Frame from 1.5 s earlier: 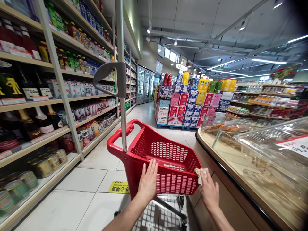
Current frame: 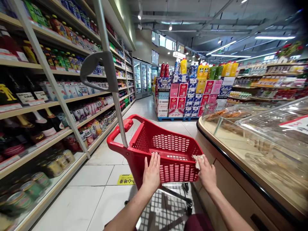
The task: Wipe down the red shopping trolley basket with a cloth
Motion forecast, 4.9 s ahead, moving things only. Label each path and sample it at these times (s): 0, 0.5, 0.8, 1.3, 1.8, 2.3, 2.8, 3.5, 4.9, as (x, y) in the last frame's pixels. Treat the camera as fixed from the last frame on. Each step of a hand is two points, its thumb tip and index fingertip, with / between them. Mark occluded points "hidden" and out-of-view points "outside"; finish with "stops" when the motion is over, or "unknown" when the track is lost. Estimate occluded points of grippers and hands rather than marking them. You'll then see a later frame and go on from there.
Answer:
red shopping trolley: (160, 153) (159, 152) (158, 152) (159, 153) (159, 152) (160, 154) (159, 158) (154, 159) (151, 153)
white cloth: (198, 160) (202, 159) (197, 159) (198, 158) (164, 152) (156, 154) (134, 147) (117, 134) (128, 168)
left hand: (157, 170)/(159, 156) (157, 171)/(159, 156) (156, 171)/(158, 156) (157, 171)/(159, 156) (151, 169)/(152, 154) (138, 165)/(140, 151) (118, 162)/(122, 146) (113, 163)/(117, 146) (114, 164)/(119, 147)
right hand: (197, 169)/(191, 157) (198, 165)/(197, 158) (199, 166)/(194, 157) (196, 166)/(193, 158) (172, 164)/(165, 155) (161, 164)/(155, 155) (137, 157)/(131, 151) (125, 138)/(113, 135) (134, 174)/(128, 169)

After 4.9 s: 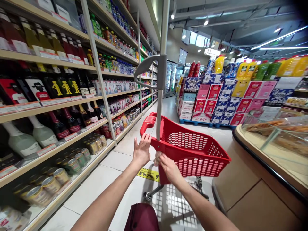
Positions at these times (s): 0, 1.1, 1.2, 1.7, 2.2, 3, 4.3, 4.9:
red shopping trolley: (183, 150) (182, 146) (182, 146) (182, 146) (182, 146) (181, 146) (184, 144) (190, 146)
white cloth: (158, 158) (167, 137) (167, 137) (175, 140) (184, 143) (162, 164) (189, 132) (201, 137)
left hand: (147, 152)/(152, 137) (148, 151)/(152, 136) (148, 150)/(153, 136) (149, 151)/(153, 136) (150, 152)/(154, 137) (149, 153)/(153, 138) (179, 152)/(178, 138) (191, 148)/(187, 134)
right hand: (163, 166)/(157, 160) (164, 143)/(163, 140) (170, 144)/(167, 141) (179, 151)/(173, 140) (182, 150)/(176, 139) (164, 166)/(158, 161) (195, 139)/(186, 134) (215, 148)/(203, 139)

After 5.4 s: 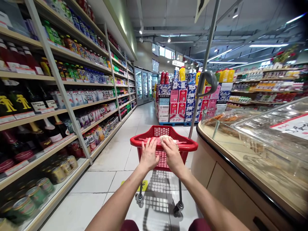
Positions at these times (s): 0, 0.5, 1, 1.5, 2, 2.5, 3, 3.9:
white cloth: (165, 139) (178, 136) (186, 138) (171, 137) (165, 136) (155, 141) (144, 138) (159, 144)
left hand: (156, 155)/(157, 141) (157, 157)/(160, 142) (155, 156)/(156, 141) (150, 156)/(151, 141) (153, 151)/(154, 138) (155, 142)/(156, 135) (148, 143)/(151, 137) (157, 145)/(160, 139)
right hand: (173, 149)/(164, 140) (178, 147)/(172, 138) (183, 146)/(177, 136) (175, 146)/(168, 136) (161, 143)/(160, 133) (178, 145)/(178, 135) (180, 145)/(178, 138) (183, 153)/(182, 143)

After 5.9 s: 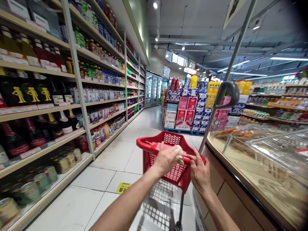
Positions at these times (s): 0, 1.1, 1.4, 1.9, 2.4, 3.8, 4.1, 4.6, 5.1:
white cloth: (179, 154) (181, 154) (173, 152) (188, 156) (161, 150) (178, 149) (176, 148) (174, 148) (152, 141)
left hand: (175, 157)/(179, 151) (174, 155)/(178, 149) (169, 152)/(172, 147) (183, 160)/(187, 154) (164, 152)/(168, 146) (173, 155)/(177, 149) (174, 155)/(178, 148) (169, 153)/(174, 146) (157, 146)/(161, 139)
right hand: (191, 162)/(191, 150) (189, 161)/(187, 152) (187, 161)/(188, 150) (195, 161)/(197, 149) (191, 158)/(192, 147) (186, 159)/(186, 148) (192, 160)/(191, 150) (186, 160)/(183, 154) (182, 157)/(181, 151)

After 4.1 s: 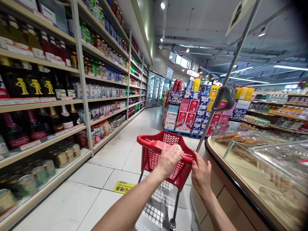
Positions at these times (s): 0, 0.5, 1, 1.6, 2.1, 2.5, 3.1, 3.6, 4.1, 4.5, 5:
red shopping trolley: (167, 157) (165, 155) (165, 154) (164, 156) (168, 158) (170, 157) (166, 161) (164, 167) (163, 170) (167, 173) (171, 174)
white cloth: (178, 150) (175, 150) (153, 141) (178, 153) (160, 150) (167, 157) (185, 171) (165, 164) (146, 163) (128, 163) (146, 166)
left hand: (175, 157)/(179, 150) (170, 154)/(175, 148) (158, 147)/(162, 140) (171, 155)/(177, 150) (159, 149)/(161, 147) (163, 158)/(167, 154) (178, 171)/(183, 168) (167, 167)/(172, 163) (147, 170)/(153, 164) (128, 169)/(133, 162) (140, 172)/(145, 165)
right hand: (193, 163)/(192, 153) (187, 163)/(184, 156) (183, 160)/(182, 153) (185, 165)/(183, 158) (193, 166)/(192, 158) (190, 161)/(187, 153) (203, 169)/(198, 160) (207, 173)/(201, 169) (195, 175)/(192, 168) (197, 179)/(194, 172) (201, 183)/(197, 174)

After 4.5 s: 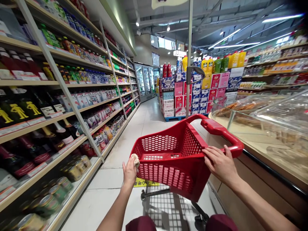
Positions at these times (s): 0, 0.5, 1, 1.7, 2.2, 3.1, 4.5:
red shopping trolley: (176, 159) (179, 159) (173, 155) (169, 154) (171, 155) (170, 155) (174, 158)
white cloth: (136, 161) (154, 159) (218, 148) (210, 161) (208, 167) (240, 147) (175, 174)
left hand: (137, 166)/(140, 158) (150, 165)/(153, 157) (182, 162)/(180, 151) (166, 166)/(166, 153) (165, 168)/(166, 154) (165, 168)/(166, 154) (150, 175)/(153, 158)
right hand: (205, 158)/(200, 151) (210, 160)/(204, 153) (224, 155)/(217, 145) (219, 169)/(210, 163) (212, 174)/(205, 167) (230, 158)/(225, 150) (176, 179)/(169, 173)

